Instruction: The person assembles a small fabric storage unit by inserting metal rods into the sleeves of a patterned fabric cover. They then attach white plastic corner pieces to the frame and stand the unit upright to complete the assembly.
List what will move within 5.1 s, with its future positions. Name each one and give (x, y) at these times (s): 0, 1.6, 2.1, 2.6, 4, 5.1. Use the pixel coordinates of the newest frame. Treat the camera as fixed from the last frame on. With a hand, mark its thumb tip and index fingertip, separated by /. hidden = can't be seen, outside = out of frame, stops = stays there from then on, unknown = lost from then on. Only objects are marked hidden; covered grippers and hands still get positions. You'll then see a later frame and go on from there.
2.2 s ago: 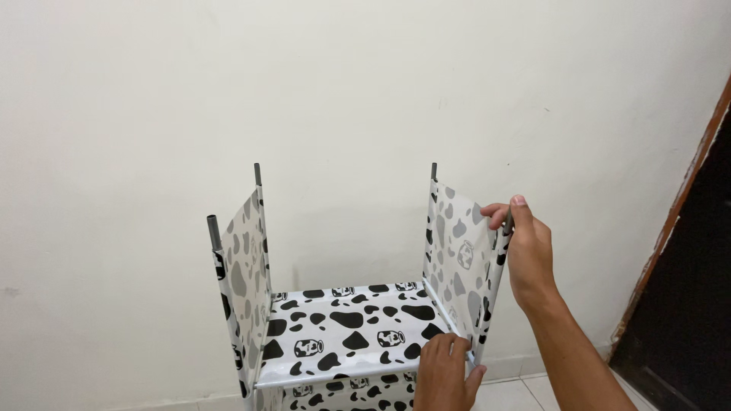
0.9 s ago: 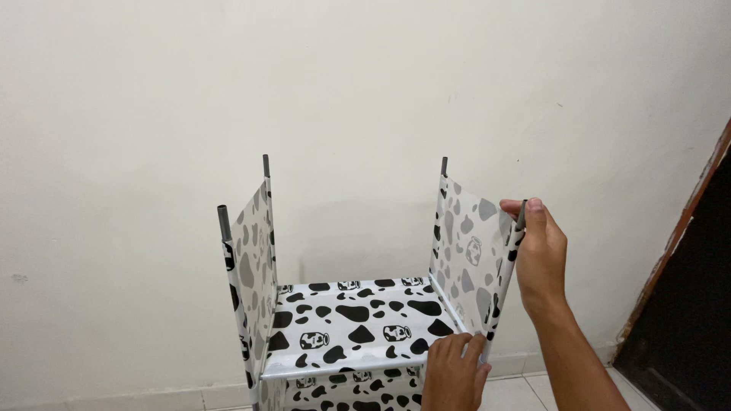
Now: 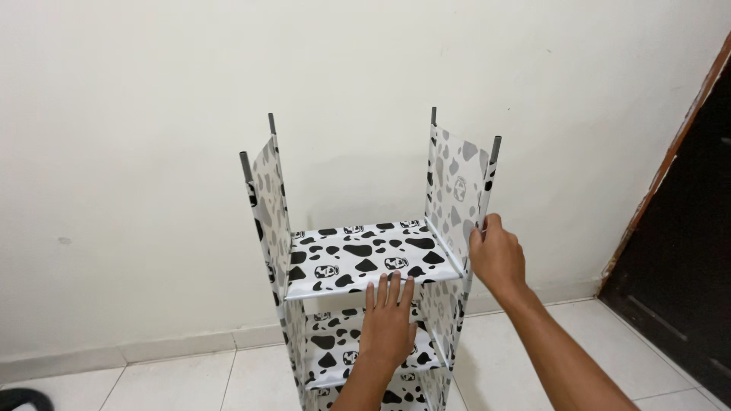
right hand: (473, 231)/(483, 230) outside unknown

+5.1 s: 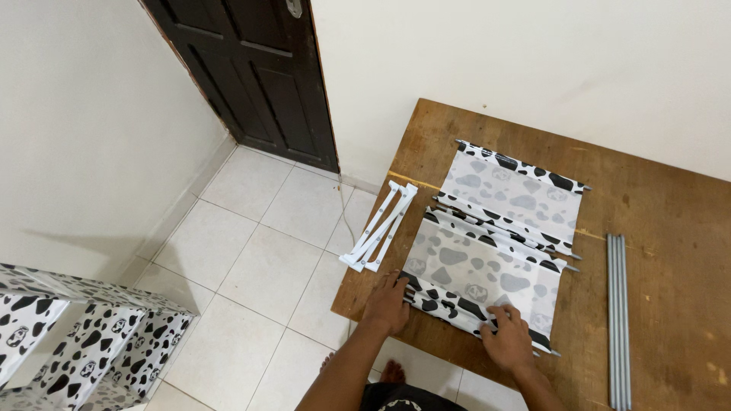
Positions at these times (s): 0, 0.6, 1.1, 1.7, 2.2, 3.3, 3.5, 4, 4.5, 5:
white plastic connector bar: (382, 226) (382, 226) (382, 226) (392, 214) (421, 218) (469, 250) (471, 257) (462, 260) (446, 250) (437, 245)
left hand: (405, 304)/(404, 279) (405, 305)/(404, 279) (400, 282)/(397, 260) (372, 251)/(371, 240) (408, 249)/(405, 244) (419, 279)/(418, 269) (409, 284)/(406, 270) (399, 285)/(401, 273) (400, 268)/(402, 264) (401, 274)/(402, 273)
right hand: (483, 327)/(490, 308) (483, 327)/(490, 308) (481, 327)/(488, 308) (486, 323)/(494, 309) (464, 279)/(469, 271) (484, 280)/(478, 276) (486, 287)/(480, 287) (474, 290)/(473, 290) (461, 285)/(460, 277) (448, 280)/(450, 274)

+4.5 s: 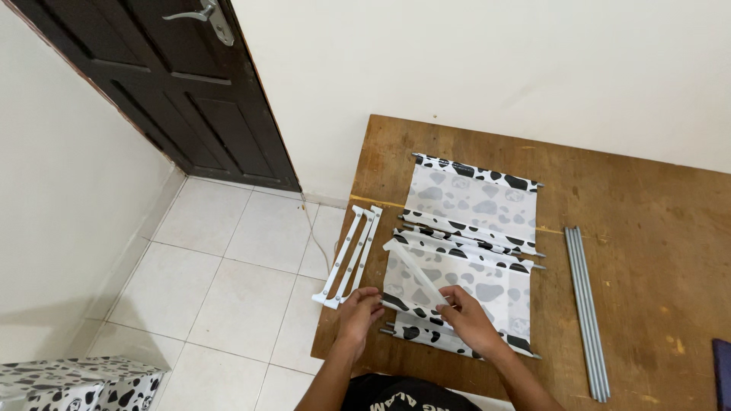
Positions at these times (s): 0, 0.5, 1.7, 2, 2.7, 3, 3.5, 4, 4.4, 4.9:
cow-print fabric shelf panel with rods: (459, 289) (462, 292) (455, 299) (455, 303) stops
white plastic connector bar: (419, 275) (410, 271) (393, 328) (391, 328) stops
left hand: (377, 297)/(378, 292) (378, 302)/(380, 300) (391, 313)/(396, 322) (389, 314)/(394, 324) stops
right hand: (439, 307)/(436, 298) (425, 303)/(426, 295) (475, 274)/(473, 250) (474, 276)/(473, 258) (460, 326)/(462, 315) (462, 306)/(465, 296) (472, 271)/(471, 259) (468, 275)/(469, 260) (465, 273)/(464, 257) (463, 274)/(462, 258)

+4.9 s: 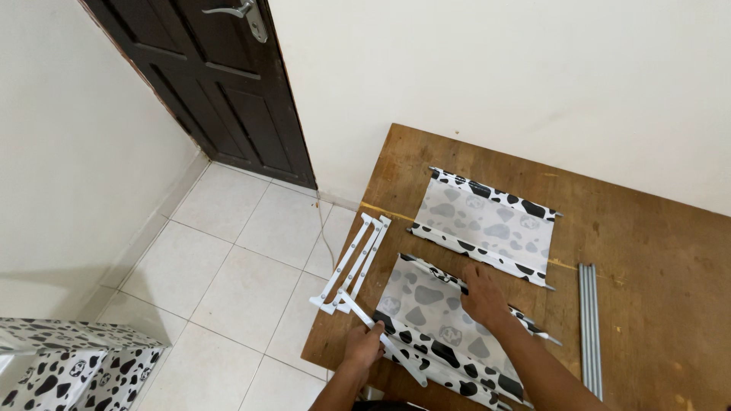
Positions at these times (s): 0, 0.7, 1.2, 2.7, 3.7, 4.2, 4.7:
cow-print fabric shelf panel with rods: (451, 324) (452, 321) (452, 311) (467, 297) (474, 298) (472, 263) (460, 271)
white plastic connector bar: (382, 337) (381, 334) (380, 330) (343, 280) (347, 246) (367, 265) (379, 277)
white plastic connector bar: (344, 260) (344, 260) (344, 260) (352, 255) (351, 231) (360, 229) (373, 236)
left hand: (382, 322)/(386, 333) (383, 319)/(385, 329) (380, 316)/(385, 322) (356, 276)/(348, 269) (354, 270)/(346, 272) (380, 250)/(384, 248) (409, 265)/(407, 270)
right hand: (466, 295)/(467, 278) (470, 291)/(473, 273) (466, 275)/(462, 264) (484, 296)/(486, 296) (494, 288)/(487, 285) (490, 252)/(477, 250) (492, 247)/(477, 243)

